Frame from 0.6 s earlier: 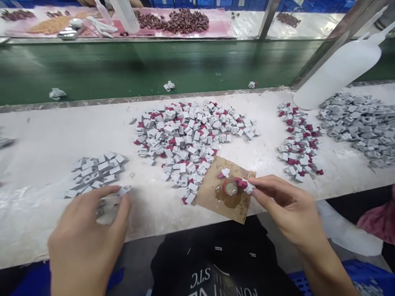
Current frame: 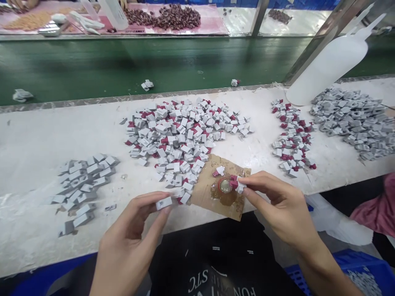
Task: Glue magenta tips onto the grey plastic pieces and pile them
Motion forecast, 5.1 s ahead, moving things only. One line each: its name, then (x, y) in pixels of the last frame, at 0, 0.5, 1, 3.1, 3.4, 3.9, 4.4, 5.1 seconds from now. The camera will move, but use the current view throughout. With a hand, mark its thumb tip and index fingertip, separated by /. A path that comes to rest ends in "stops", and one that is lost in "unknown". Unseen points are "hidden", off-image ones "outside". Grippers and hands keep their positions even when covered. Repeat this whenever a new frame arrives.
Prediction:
grey piece with magenta tip: (238, 185) (249, 174) (229, 154) (150, 73) stops
grey piece with magenta tip: (235, 82) (235, 82) (235, 82) (247, 181) (234, 184) (239, 179) (242, 170) (222, 151)
small grey plastic piece: (164, 203) (224, 176) (216, 163) hidden hidden hidden hidden hidden
small grey plastic piece: hidden hidden hidden (86, 194) (146, 196) (184, 188) (228, 169) (212, 152)
left hand: (170, 205)/(166, 197) (234, 179)/(238, 172) (223, 166)/(227, 160) (103, 186)/(101, 185) (147, 203)/(152, 193) (188, 191)/(181, 179) (238, 172)/(237, 166) (226, 157)/(214, 144)
right hand: (242, 187)/(236, 182) (242, 179)/(238, 170) (227, 162)/(218, 156) (254, 186)/(251, 180) (242, 189)/(234, 186) (242, 182)/(237, 176) (244, 173)/(240, 165) (223, 155)/(217, 150)

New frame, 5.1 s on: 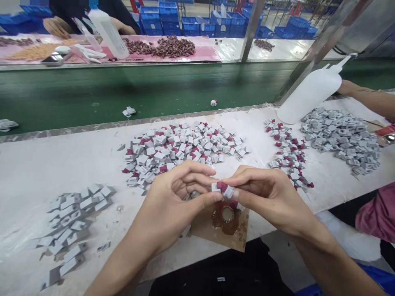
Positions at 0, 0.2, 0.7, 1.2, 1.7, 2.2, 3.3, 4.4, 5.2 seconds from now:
grey piece with magenta tip: (225, 190) (213, 175) (192, 145) (195, 104) (189, 106) (51, 126) stops
grey piece with magenta tip: (214, 103) (214, 103) (214, 103) (207, 99) (248, 186) (255, 201) (237, 224) (250, 223) (211, 170)
small grey plastic piece: (215, 187) (213, 180) hidden hidden hidden hidden hidden hidden hidden
small grey plastic piece: hidden hidden hidden hidden hidden hidden (98, 202) (211, 207) (198, 169)
left hand: (229, 193)/(216, 176) (223, 183)/(212, 171) (197, 152)/(200, 150) (194, 107)/(193, 104) (184, 106)/(182, 97) (101, 208)/(104, 205) (106, 198)/(108, 183) (217, 212)/(215, 204) (205, 171)/(204, 164)
right hand: (227, 194)/(220, 187) (222, 183)/(216, 177) (207, 142)/(199, 138) (207, 104)/(203, 100) (252, 193)/(250, 189) (261, 205)/(259, 199) (247, 226)/(242, 218) (246, 214)/(241, 209) (209, 161)/(203, 156)

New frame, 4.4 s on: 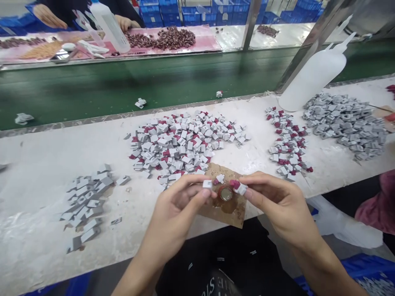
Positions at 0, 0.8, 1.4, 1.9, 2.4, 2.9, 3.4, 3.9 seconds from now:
grey piece with magenta tip: (238, 187) (201, 138) (201, 91) (170, 95) stops
grey piece with magenta tip: (219, 94) (219, 94) (228, 121) (229, 138) (231, 160) (233, 195) (239, 180) (234, 171)
small grey plastic piece: (207, 184) (196, 150) hidden hidden hidden hidden hidden hidden
small grey plastic piece: hidden hidden hidden hidden (92, 188) (186, 197) (221, 179) (224, 177)
left hand: (213, 188)/(212, 182) (202, 151)/(201, 147) (205, 92)/(198, 92) (112, 157)/(126, 151) (112, 184)/(110, 188) (190, 198)/(187, 194) (228, 181)/(226, 178) (231, 180)/(231, 176)
right hand: (239, 189)/(235, 184) (206, 144)/(200, 139) (224, 125)/(224, 125) unknown

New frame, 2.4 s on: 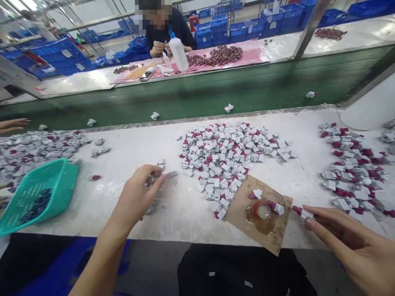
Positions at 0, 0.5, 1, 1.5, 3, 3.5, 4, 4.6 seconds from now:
grey piece with magenta tip: (280, 176) (283, 213) (299, 201) (297, 191) (227, 109) stops
grey piece with magenta tip: (310, 95) (310, 95) (310, 95) (310, 95) hidden (285, 209) (288, 206) (303, 197)
small grey plastic piece: (158, 173) (227, 200) (265, 192) (270, 191) hidden hidden hidden hidden
small grey plastic piece: hidden hidden hidden hidden hidden (179, 173) (191, 191) (271, 189)
left hand: (170, 173)/(167, 176) (231, 202)/(227, 198) (274, 197)/(269, 192) (278, 196)/(277, 192) (163, 168)/(166, 163) (180, 175)/(177, 171) (196, 192)/(190, 193) (280, 195)/(280, 191)

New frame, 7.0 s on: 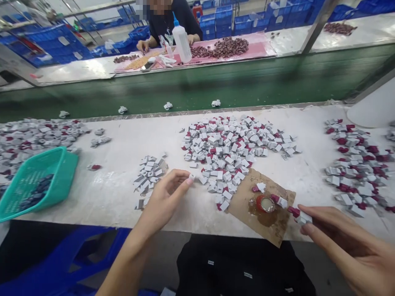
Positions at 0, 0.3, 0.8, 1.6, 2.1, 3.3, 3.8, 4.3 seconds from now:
grey piece with magenta tip: (300, 215) (286, 207) (280, 202) (279, 195) (277, 197) (218, 102) stops
small grey plastic piece: (192, 177) (208, 184) (195, 185) (264, 189) (273, 191) hidden hidden hidden
left hand: (193, 176)/(192, 177) (206, 180)/(207, 172) (197, 191)/(199, 181) (271, 193)/(270, 187) (277, 198)/(282, 195) (195, 163)/(194, 153) (156, 197)/(156, 185) (159, 174)/(158, 172)
right hand: (300, 222)/(296, 210) (288, 212)/(283, 203) (284, 209)/(279, 200) (283, 199)/(279, 189) (283, 201)/(281, 190) (304, 85)/(305, 94) unknown

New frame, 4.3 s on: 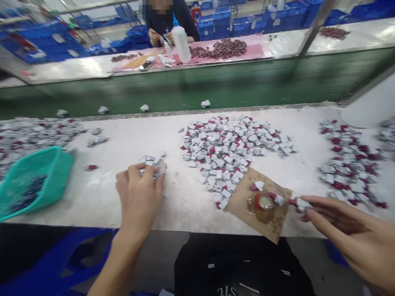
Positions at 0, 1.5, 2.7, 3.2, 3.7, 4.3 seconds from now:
grey piece with magenta tip: (299, 204) (299, 192) (239, 89) (227, 88) (208, 97) (208, 97)
grey piece with magenta tip: hidden hidden hidden (327, 164) (334, 170) (303, 200)
small grey plastic piece: (154, 171) (276, 190) hidden hidden hidden hidden
left hand: (158, 174)/(157, 172) (284, 196)/(288, 188) (231, 98)/(230, 97) (225, 93)/(212, 90) unknown
right hand: (306, 210)/(304, 200) (303, 196)/(298, 186) (326, 185)/(313, 178) (324, 165)/(317, 160) (326, 169)/(329, 164) (306, 209)/(304, 202)

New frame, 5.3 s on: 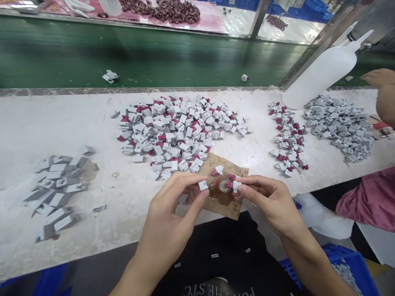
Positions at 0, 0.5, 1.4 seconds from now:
grey piece with magenta tip: (233, 186) (243, 176) (248, 181)
small grey plastic piece: (203, 185) (227, 174) (239, 181)
left hand: (205, 189)/(212, 181) (229, 179)/(235, 172) (241, 184)/(250, 179)
right hand: (236, 186)/(234, 181) (250, 175)/(243, 172) (253, 180)/(250, 174)

